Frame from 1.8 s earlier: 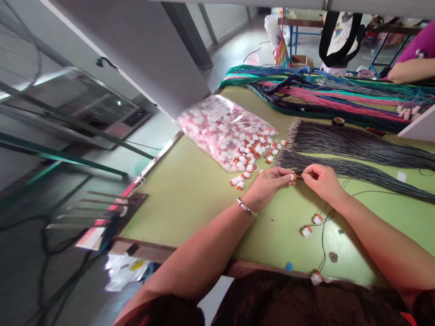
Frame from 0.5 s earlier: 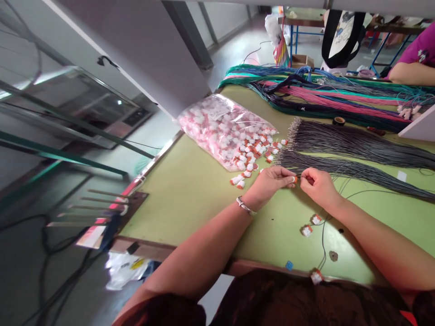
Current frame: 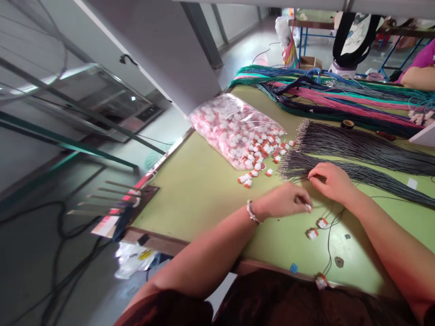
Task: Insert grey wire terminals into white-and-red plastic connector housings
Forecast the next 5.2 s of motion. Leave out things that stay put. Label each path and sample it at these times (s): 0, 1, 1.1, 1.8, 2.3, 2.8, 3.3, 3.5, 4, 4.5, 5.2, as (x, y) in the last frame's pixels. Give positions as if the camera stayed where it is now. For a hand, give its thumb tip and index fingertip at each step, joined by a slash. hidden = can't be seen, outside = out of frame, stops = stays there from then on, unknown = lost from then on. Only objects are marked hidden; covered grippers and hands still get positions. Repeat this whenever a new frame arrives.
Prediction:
white-and-red connector housing: (308, 207) (318, 228) stops
white-and-red connector housing: hidden (276, 159) (276, 160) (289, 170) (295, 173) (294, 174) (296, 174) (296, 175) (298, 179) stops
grey wire with terminal: (304, 179) (289, 184) (289, 184) (301, 176) (303, 176) stops
left hand: (312, 214)/(313, 213) (279, 154)/(276, 156) (278, 154)/(275, 156) (288, 167)/(289, 164) (294, 174)/(293, 169) (297, 177)/(294, 171) (300, 177)/(296, 172) (300, 177)/(296, 172) (301, 180)/(298, 175) stops
right hand: (309, 182)/(306, 183) (295, 186)/(293, 189) (294, 187)/(293, 189) (306, 177)/(307, 180) (308, 177)/(307, 182) (308, 178)/(307, 182) (310, 177)/(308, 181) (309, 178)/(308, 182) (306, 180)/(305, 184) (308, 181)/(307, 184) (309, 180)/(308, 182)

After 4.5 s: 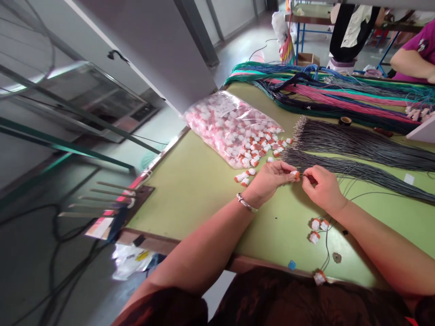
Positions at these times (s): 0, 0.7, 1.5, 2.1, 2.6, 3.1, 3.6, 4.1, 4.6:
white-and-red connector housing: (296, 176) (298, 174) (297, 178) (296, 176) (297, 180) (304, 231) stops
left hand: (299, 177)/(295, 172) (300, 176)/(297, 172) (301, 175)/(296, 175) (299, 173)/(293, 173) (302, 178)/(296, 177) (293, 225)/(297, 223) (276, 166)/(283, 166) (251, 169)/(250, 178) (265, 167)/(268, 167)
right hand: (306, 178)/(305, 181) (306, 177)/(305, 179) (304, 179)/(301, 180) (306, 178)/(305, 180) (302, 182)/(301, 183) (297, 179)/(292, 175) (293, 189)/(294, 189) (290, 191)/(290, 191) (285, 176)/(286, 177)

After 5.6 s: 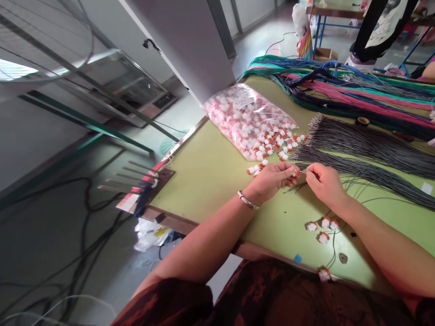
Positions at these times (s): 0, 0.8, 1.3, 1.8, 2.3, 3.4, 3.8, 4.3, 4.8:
white-and-red connector housing: (296, 173) (300, 180) (300, 177) (302, 181) (301, 179) (302, 178) (302, 178) (317, 235) (317, 235)
left hand: (299, 170)/(298, 173) (306, 177)/(299, 180) (303, 175)/(298, 176) (308, 180)/(301, 181) (305, 177)/(300, 176) (306, 179)/(300, 177) (307, 180)/(301, 179) (278, 171)/(279, 176) (273, 168)/(269, 172)
right hand: (308, 174)/(305, 180) (305, 178)/(304, 184) (308, 178)/(307, 182) (306, 179)/(305, 185) (306, 180)/(304, 185) (307, 179)/(308, 181) (306, 179)/(309, 181) (300, 185)/(301, 187) (307, 172)/(307, 173)

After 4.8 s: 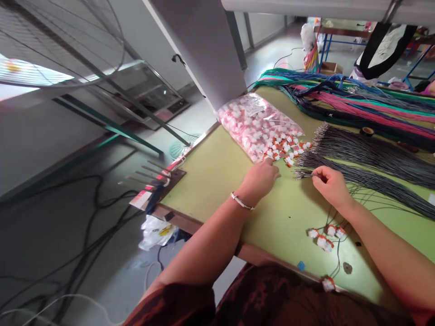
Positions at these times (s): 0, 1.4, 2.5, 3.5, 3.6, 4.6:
white-and-red connector housing: hidden (301, 179) (304, 182) (307, 183) (308, 182) (308, 187)
grey wire with terminal: (308, 175) (312, 175) (311, 178) (314, 178) (314, 178) (312, 183)
left hand: (280, 173)/(276, 177) (307, 171)/(305, 176) (307, 173)/(305, 179) (313, 184)/(308, 181) (312, 184)/(307, 180) (314, 190)/(310, 187)
right hand: (313, 179)/(312, 179) (317, 177)/(319, 180) (315, 182)/(317, 184) (316, 181)/(317, 184) (316, 182)/(316, 185) (313, 187)/(315, 189)

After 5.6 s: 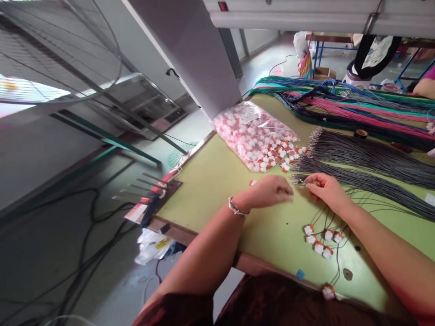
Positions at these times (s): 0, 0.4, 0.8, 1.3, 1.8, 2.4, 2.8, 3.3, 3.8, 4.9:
white-and-red connector housing: hidden hidden (288, 178) (294, 181) (297, 185) (298, 185) (299, 186) (300, 187) stops
left hand: (292, 195)/(292, 195) (285, 172)/(287, 171) (290, 179)/(293, 176) (296, 177)/(297, 179) (299, 184)/(301, 181) (300, 185)/(298, 182) (301, 185)/(298, 185) (303, 185)/(300, 185) (305, 188)/(301, 188) (304, 189)/(301, 190)
right hand: (305, 185)/(306, 187) (303, 185)/(305, 187) (306, 183)/(309, 188) (307, 183)/(306, 186) (309, 185)/(308, 187) (310, 187)/(309, 189) (309, 188)/(308, 192) (308, 189)/(307, 191) (307, 190)/(307, 193) (308, 193)/(306, 196)

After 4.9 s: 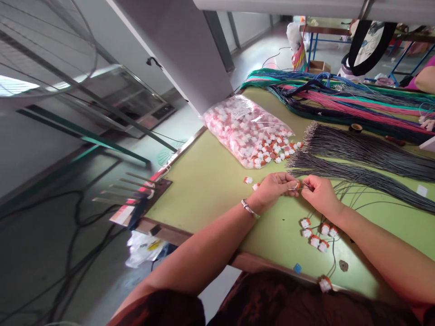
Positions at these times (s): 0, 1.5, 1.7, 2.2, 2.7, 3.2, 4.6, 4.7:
white-and-red connector housing: (298, 186) (297, 184) (298, 185) (302, 230) (298, 232) stops
white-and-red connector housing: hidden hidden hidden (260, 192) (266, 189) (271, 186) (294, 184) (294, 184)
left hand: (300, 184)/(296, 186) (300, 182)/(296, 183) (302, 184)/(298, 185) (305, 223)/(301, 218) (266, 189)/(270, 190) (275, 186)/(279, 185) (295, 185)/(294, 182) (296, 186)/(293, 182)
right hand: (303, 189)/(302, 191) (304, 187)/(304, 188) (302, 188)/(302, 189) (302, 178)/(302, 178) (299, 181)/(301, 184) (304, 181)/(305, 185) stops

